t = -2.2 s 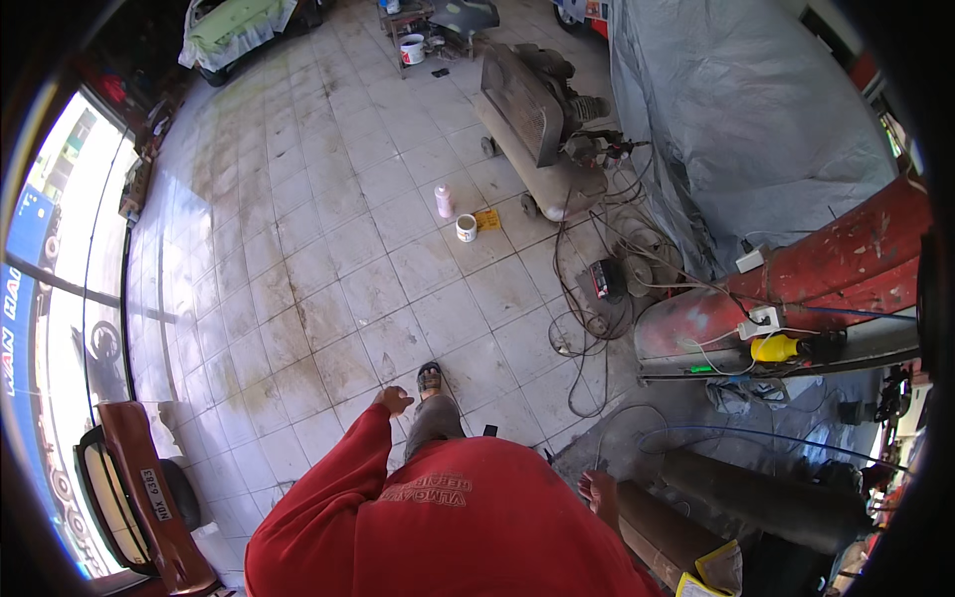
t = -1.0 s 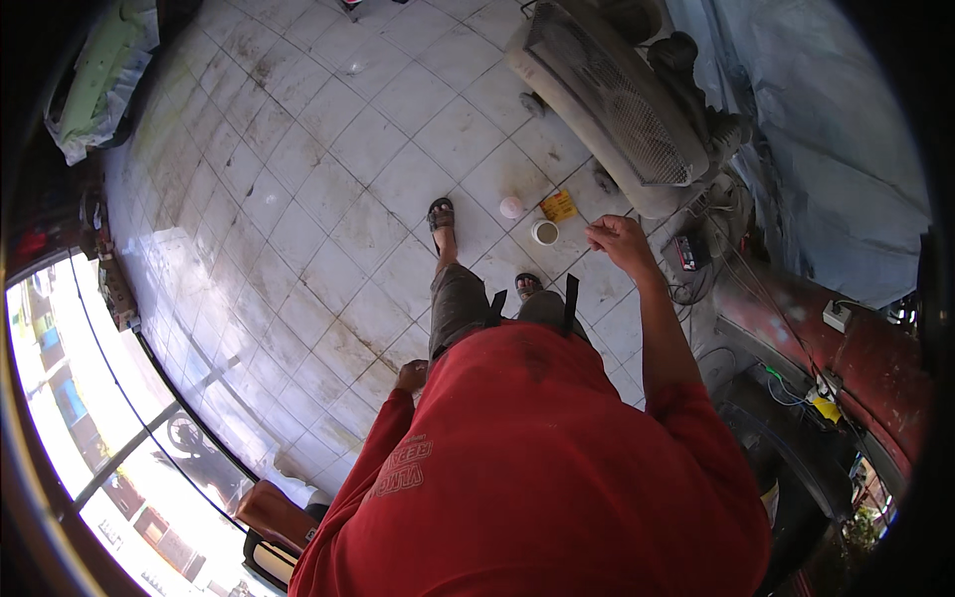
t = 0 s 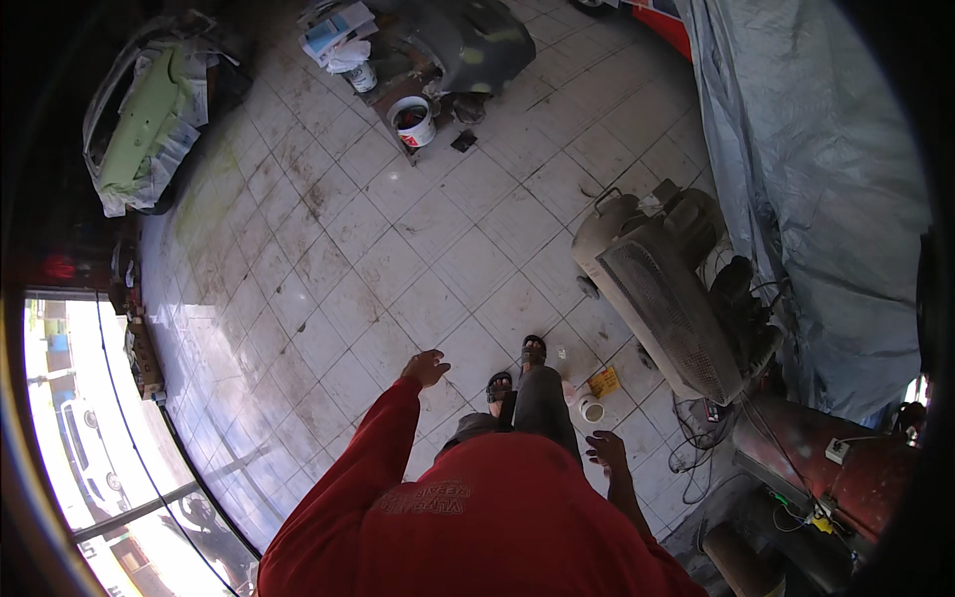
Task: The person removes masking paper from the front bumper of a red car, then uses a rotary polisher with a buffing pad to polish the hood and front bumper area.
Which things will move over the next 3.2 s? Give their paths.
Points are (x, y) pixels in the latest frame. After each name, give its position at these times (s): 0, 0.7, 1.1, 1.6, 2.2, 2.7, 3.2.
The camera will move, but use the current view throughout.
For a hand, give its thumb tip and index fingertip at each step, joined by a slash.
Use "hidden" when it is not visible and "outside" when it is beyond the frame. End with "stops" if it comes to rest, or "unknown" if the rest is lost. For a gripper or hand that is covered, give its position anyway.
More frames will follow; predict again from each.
left hand: (450, 366)/(440, 356) (456, 269)/(443, 271) (479, 134)/(468, 136) (511, 74)/(507, 76) (523, 54)/(517, 58) outside (527, 11)/(523, 18)
right hand: (585, 439)/(591, 433) (602, 166)/(602, 164) (621, 67)/(621, 82) outside outside outside outside

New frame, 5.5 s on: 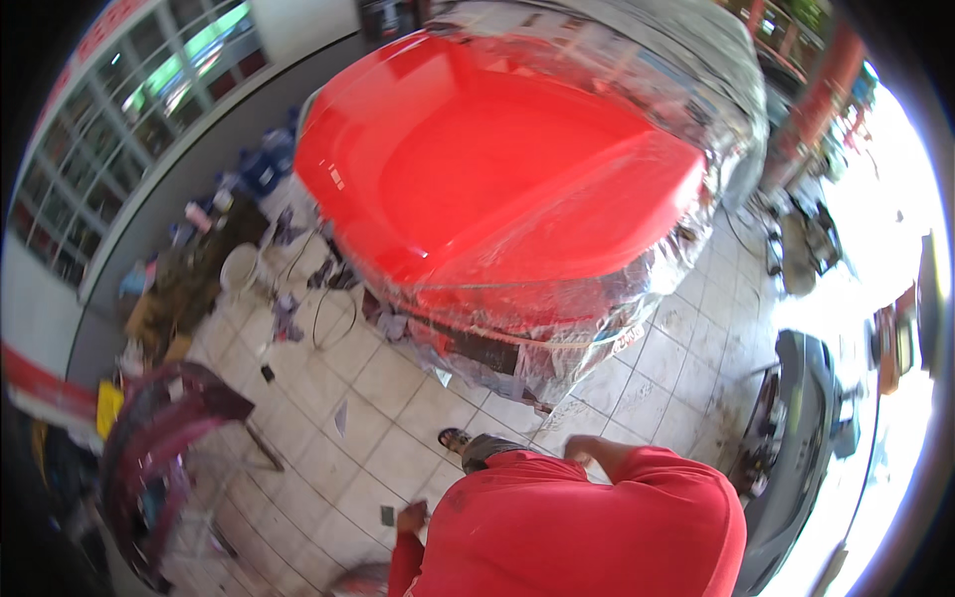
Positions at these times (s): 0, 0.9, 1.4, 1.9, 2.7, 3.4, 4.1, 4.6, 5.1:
newspaper masking sheets with tape: (545, 336) (545, 336) (545, 336) (545, 336) (545, 336) (397, 299) (377, 315) (417, 362) (493, 511)
left hand: (414, 501)/(418, 503) (322, 519)/(329, 518) (284, 461)/(287, 458) (241, 431)/(242, 432) (309, 255)/(323, 241) (361, 234)/(359, 242) (313, 321)/(320, 323) (411, 422)/(414, 424) (405, 277)/(394, 284)
right hand: (567, 468)/(564, 465) (461, 448)/(464, 446) (386, 425)/(393, 423) (323, 336)/(335, 333) (280, 436)/(296, 446) (341, 515)/(342, 521) (345, 333)/(354, 344) (387, 393)/(410, 398) (478, 568)/(486, 565)

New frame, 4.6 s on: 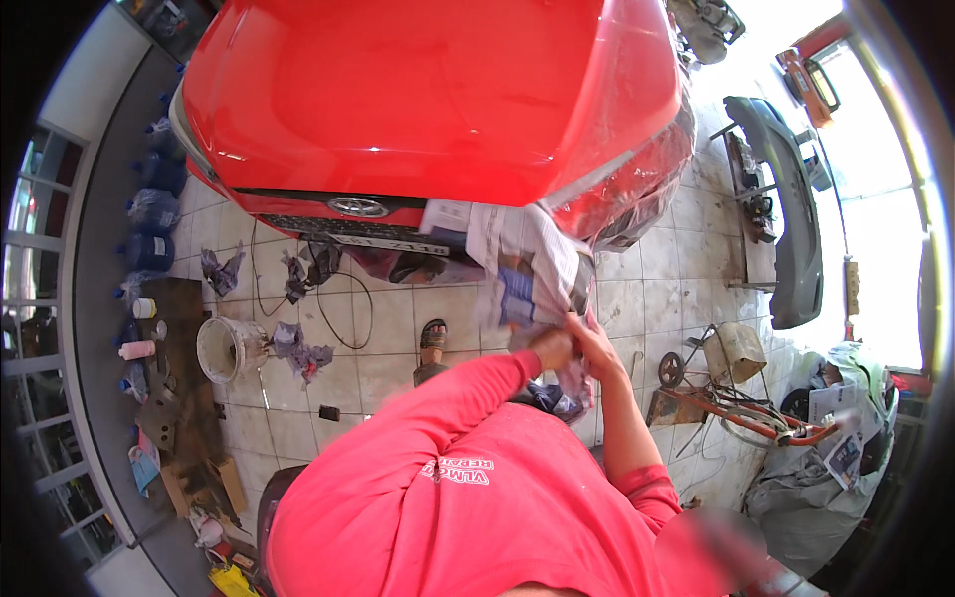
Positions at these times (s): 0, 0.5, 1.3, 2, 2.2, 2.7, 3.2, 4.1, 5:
newspaper masking sheets with tape: (537, 276) (669, 343) (640, 230) (727, 218) (728, 213) (761, 148) (730, 114) (724, 25) (704, 24)
left hand: (568, 332)/(565, 332) (476, 203)/(446, 221) (670, 280)/(658, 276) (743, 226)/(736, 221) (738, 216)/(732, 215) (667, 108)/(656, 112) (730, 109)/(725, 110) outside outside
right hand: (563, 324)/(565, 312) (707, 394)/(702, 388) (666, 250)/(664, 246) (751, 238)/(753, 218) (755, 234)/(755, 220) (780, 149)/(776, 126) (741, 118)/(726, 107) (724, 38)/(716, 35) (712, 39)/(704, 38)

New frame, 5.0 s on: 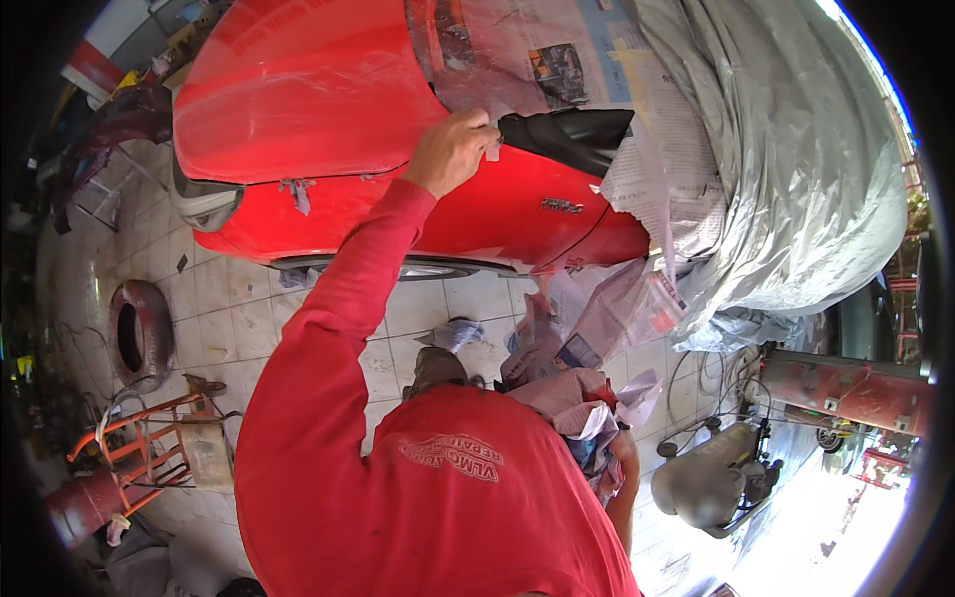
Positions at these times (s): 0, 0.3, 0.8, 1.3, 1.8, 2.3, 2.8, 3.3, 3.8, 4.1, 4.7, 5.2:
newspaper masking sheets with tape: (582, 381) (601, 375) (648, 416) (640, 407) (513, 384) (324, 411) (221, 384) (220, 353) (245, 147) stops
left hand: (490, 149)/(496, 135) (494, 126)/(484, 115) (588, 221)/(576, 211) (645, 426)/(642, 416) (481, 409)/(483, 382) (326, 437)/(311, 422) (221, 380)/(207, 366) (258, 382)/(253, 384) (286, 431)/(291, 433) (157, 342)/(159, 340) (184, 361)/(185, 364) (171, 269)/(172, 272)
right hand: (597, 432)/(602, 420) (630, 417)/(633, 404) (675, 463)/(676, 454) (664, 399)/(665, 387) (530, 399)/(529, 384) (348, 391)/(348, 373) (285, 318)/(284, 304) (211, 255)/(201, 243) (163, 206)/(159, 180) (182, 183)/(197, 143) (183, 217)/(204, 169) (178, 182)/(204, 144)

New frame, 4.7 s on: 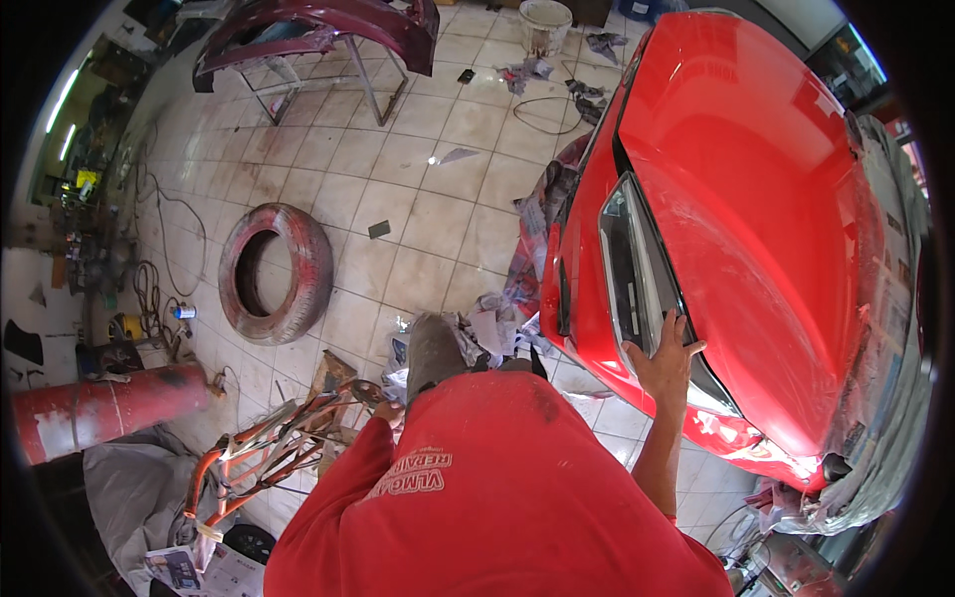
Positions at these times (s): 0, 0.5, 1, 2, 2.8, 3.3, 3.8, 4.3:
black power cord: (545, 127) (545, 127) (545, 127) (545, 127) (545, 127) (545, 127) (567, 126) outside
left hand: (400, 400)/(401, 404) (413, 273)/(409, 275) (393, 204)/(390, 208) (446, 141)/(442, 146) (528, 87)/(523, 89) (553, 135)/(548, 133) (567, 131)/(563, 136) outside
right hand: (625, 347)/(677, 311) (626, 285)/(690, 281) (623, 313)/(687, 309) (603, 315)/(660, 332) (635, 53)/(675, 51) (670, 82)/(707, 70) (674, 89)/(719, 87) (656, 102)/(698, 97)

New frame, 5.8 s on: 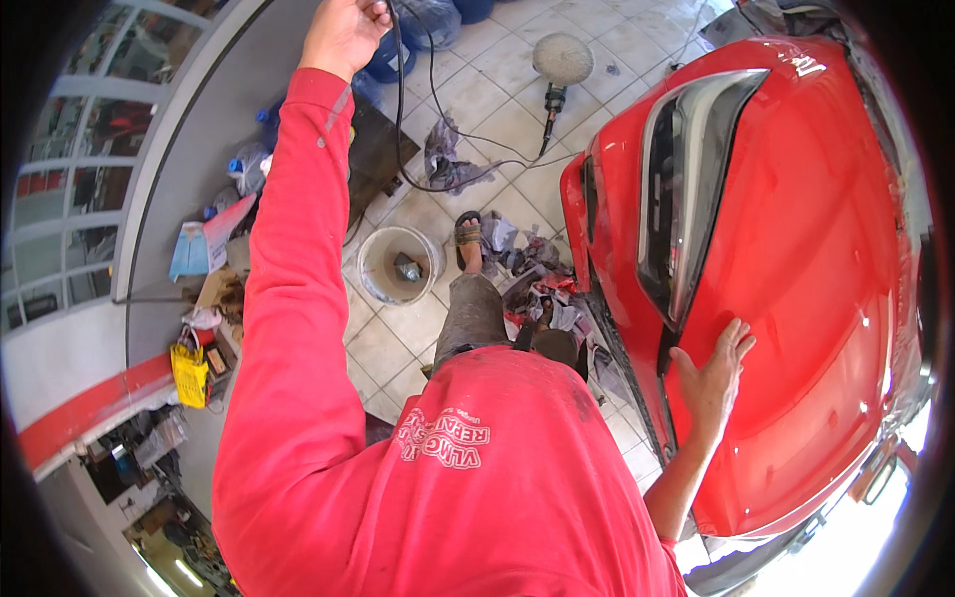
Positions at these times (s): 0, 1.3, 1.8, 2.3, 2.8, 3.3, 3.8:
black power cord: (398, 90) (459, 14) (513, 34) (566, 47) (522, 207) (502, 275) (483, 242)
left hand: outside outside outside (675, 14)/(678, 3) (616, 154)/(619, 127) (589, 213)/(590, 172) (527, 157)/(545, 139)
right hand: (678, 354)/(740, 319) (668, 355)/(738, 320) (681, 375)/(745, 371) (648, 409)/(711, 411) (663, 476)/(719, 480) (708, 422)/(756, 433) (698, 426)/(753, 450)

